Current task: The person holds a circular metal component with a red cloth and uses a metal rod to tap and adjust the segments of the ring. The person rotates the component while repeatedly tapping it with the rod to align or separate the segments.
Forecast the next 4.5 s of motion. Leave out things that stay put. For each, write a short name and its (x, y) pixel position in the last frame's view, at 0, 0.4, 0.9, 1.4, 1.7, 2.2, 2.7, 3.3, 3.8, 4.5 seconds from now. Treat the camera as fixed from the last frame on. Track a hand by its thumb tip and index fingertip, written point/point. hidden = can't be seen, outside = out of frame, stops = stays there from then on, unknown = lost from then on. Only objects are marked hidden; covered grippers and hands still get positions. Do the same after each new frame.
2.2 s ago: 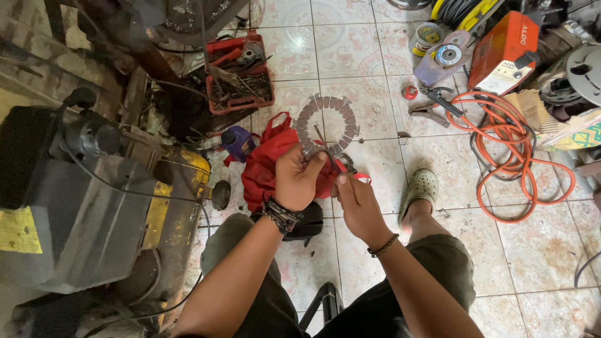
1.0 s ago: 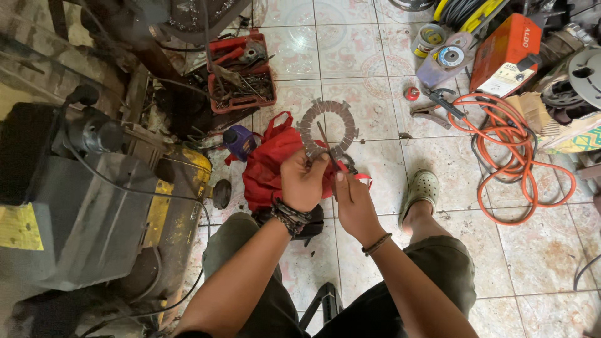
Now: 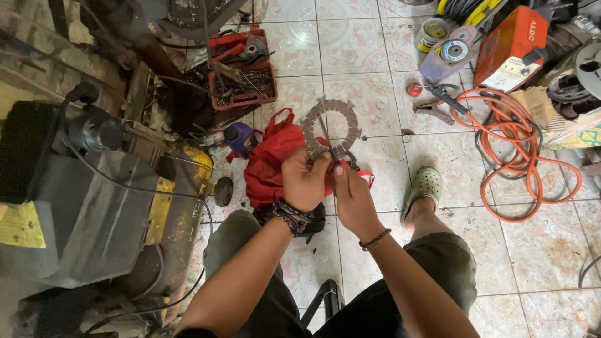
segmented metal clutch plate ring: (332, 126) (335, 131) (318, 117) (343, 143) (307, 122) (314, 124) (311, 125) (319, 130) (325, 134) (320, 130)
thin hacksaw blade: (339, 166) (340, 166) (359, 170) (371, 167) (359, 175) (343, 185) stops
left hand: (323, 155)/(325, 163) (326, 159)/(327, 166) (318, 140)/(316, 147) (328, 147)/(326, 166) (291, 135)/(301, 154) (296, 137)/(305, 161) (295, 136)/(298, 163) (300, 143)/(310, 167) (309, 144)/(310, 172) (304, 143)/(310, 169)
right hand: (342, 167)/(334, 191) (345, 166)/(333, 188) (356, 163)/(338, 172) (362, 158)/(361, 175) (362, 183)/(364, 150) (344, 200)/(336, 167) (346, 206)/(332, 172) stops

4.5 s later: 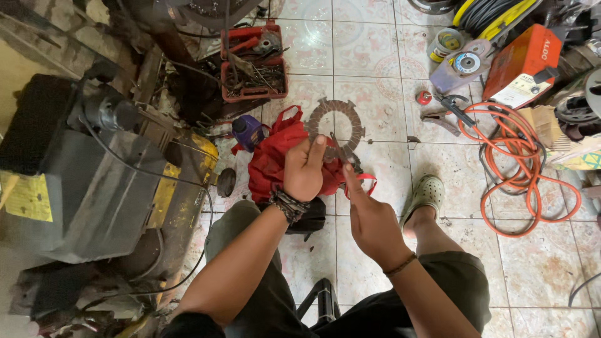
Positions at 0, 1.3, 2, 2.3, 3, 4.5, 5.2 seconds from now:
segmented metal clutch plate ring: (335, 127) (342, 132) (337, 124) (332, 123) (337, 124) (326, 120) (324, 111)
thin hacksaw blade: (357, 184) (360, 180) (376, 185) (362, 182) (359, 179) (356, 184) (367, 182)
left hand: (318, 138)/(321, 164) (326, 140)/(323, 167) (317, 136)/(327, 156) (315, 134)/(325, 151) (318, 138)/(325, 159) (311, 132)/(316, 158) (306, 129)/(315, 144)
right hand: (358, 205)/(346, 166) (360, 201)/(348, 161) (373, 189)/(373, 154) (360, 197)/(353, 165) (360, 197)/(349, 162) (356, 200)/(343, 164) (365, 193)/(362, 161)

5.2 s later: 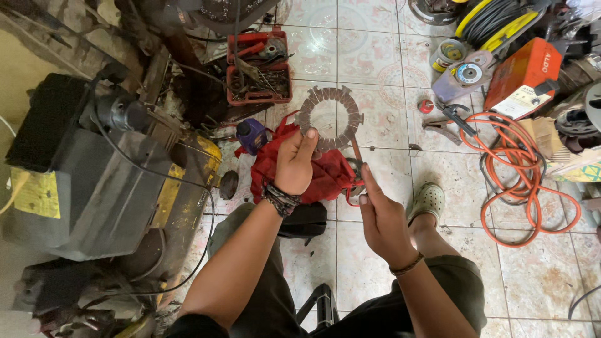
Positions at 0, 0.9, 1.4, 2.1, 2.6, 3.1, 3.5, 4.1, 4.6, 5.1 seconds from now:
segmented metal clutch plate ring: (330, 118) (325, 119) (326, 121) (339, 130) (339, 130) (334, 126) (340, 133) (330, 115) (311, 123) (333, 143)
thin hacksaw blade: (371, 189) (361, 196) (360, 197) (355, 184) (355, 186) (356, 187) (354, 183) (390, 188) (364, 188) (371, 191)
left hand: (311, 135)/(320, 150) (309, 131)/(301, 156) (311, 134)/(300, 160) (321, 140)/(323, 168) (322, 140)/(324, 168) (318, 138)/(320, 164) (324, 141)/(324, 169) (310, 135)/(316, 156) (290, 140)/(300, 166) (318, 152)/(320, 167)
right hand: (368, 199)/(366, 168) (357, 209)/(351, 177) (358, 210)/(350, 177) (356, 200)/(345, 166) (355, 201)/(345, 166) (355, 203)/(345, 169) (354, 197)/(344, 162) (383, 194)/(399, 163) (354, 197)/(364, 167) (370, 178)/(389, 147)

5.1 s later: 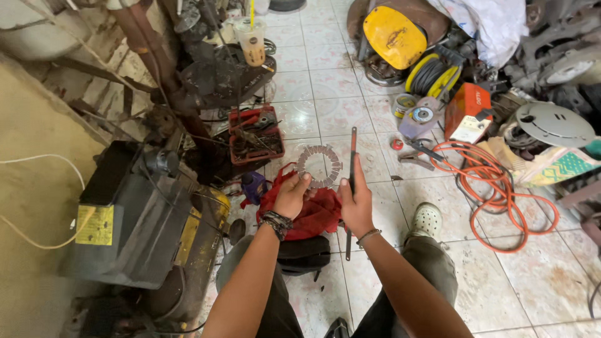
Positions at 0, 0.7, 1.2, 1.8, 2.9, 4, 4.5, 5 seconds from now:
segmented metal clutch plate ring: (318, 166) (339, 156) (344, 158) (348, 159) (346, 160) (345, 161) (336, 158) (272, 161)
thin hacksaw blade: (351, 192) (362, 178) (365, 178) (368, 176) (368, 175) (367, 177) (359, 176) (314, 184)
left hand: (308, 174)/(312, 187) (320, 173)/(323, 177) (335, 180)/(331, 182) (336, 180)/(330, 183) (336, 183)/(328, 186) (337, 183)/(330, 187) (330, 175)/(329, 185) (271, 180)/(277, 185)
right hand: (348, 182)/(356, 157) (356, 168)/(378, 144) (359, 170)/(380, 148) (361, 169)/(383, 146) (362, 169)/(381, 147) (360, 171)/(380, 149) (352, 170)/(370, 143) (306, 184)/(313, 158)

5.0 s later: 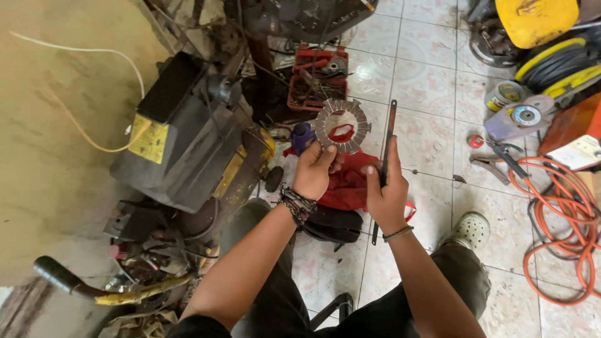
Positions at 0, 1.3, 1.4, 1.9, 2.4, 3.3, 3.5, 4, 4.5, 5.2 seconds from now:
segmented metal clutch plate ring: (341, 127) (296, 117) (300, 116) (303, 112) (314, 116) (320, 117) (334, 124) (331, 122) (327, 119) (325, 118)
thin hacksaw blade: (384, 171) (328, 174) (330, 173) (337, 174) (342, 175) (345, 176) (346, 168) (344, 168) (346, 172) (347, 174)
left hand: (333, 147)/(337, 155) (287, 140)/(297, 153) (287, 140)/(299, 154) (293, 134)/(306, 148) (300, 136)/(312, 153) (309, 136)/(320, 155) (319, 144)/(324, 163) (315, 142)/(325, 156) (312, 139)/(321, 156) (309, 137)/(319, 156)
right hand: (374, 168)/(395, 140) (330, 185)/(313, 157) (334, 186)/(318, 159) (342, 188)/(325, 160) (348, 190)/(331, 160) (351, 192)/(335, 161) (351, 186)/(337, 152) (351, 185)/(337, 152) (352, 190)/(337, 155) (351, 192)/(337, 159)

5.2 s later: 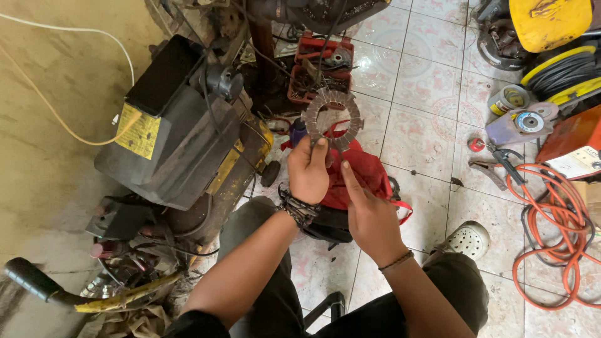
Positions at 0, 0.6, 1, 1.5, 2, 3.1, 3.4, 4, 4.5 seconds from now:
segmented metal clutch plate ring: (333, 119) (329, 116) (312, 106) (321, 111) (345, 126) (355, 118) (367, 116) (378, 122) (377, 123)
thin hacksaw blade: (353, 181) (352, 182) (360, 185) (354, 186) (355, 172) (375, 193) (390, 198) (395, 199) (395, 199)
left hand: (314, 139)/(325, 160) (317, 137)/(327, 154) (300, 129)/(312, 143) (309, 133)/(319, 149) (329, 147)/(335, 163) (339, 139)/(345, 156) (350, 134)/(355, 153) (361, 140)/(365, 159) (359, 140)/(365, 159)
right hand: (357, 200)/(344, 165) (356, 199)/(342, 164) (363, 203)/(349, 170) (358, 201)/(342, 168) (359, 189)/(348, 154) (375, 214)/(367, 175) (391, 216)/(383, 181) (396, 217)/(389, 181) (397, 217)/(389, 181)

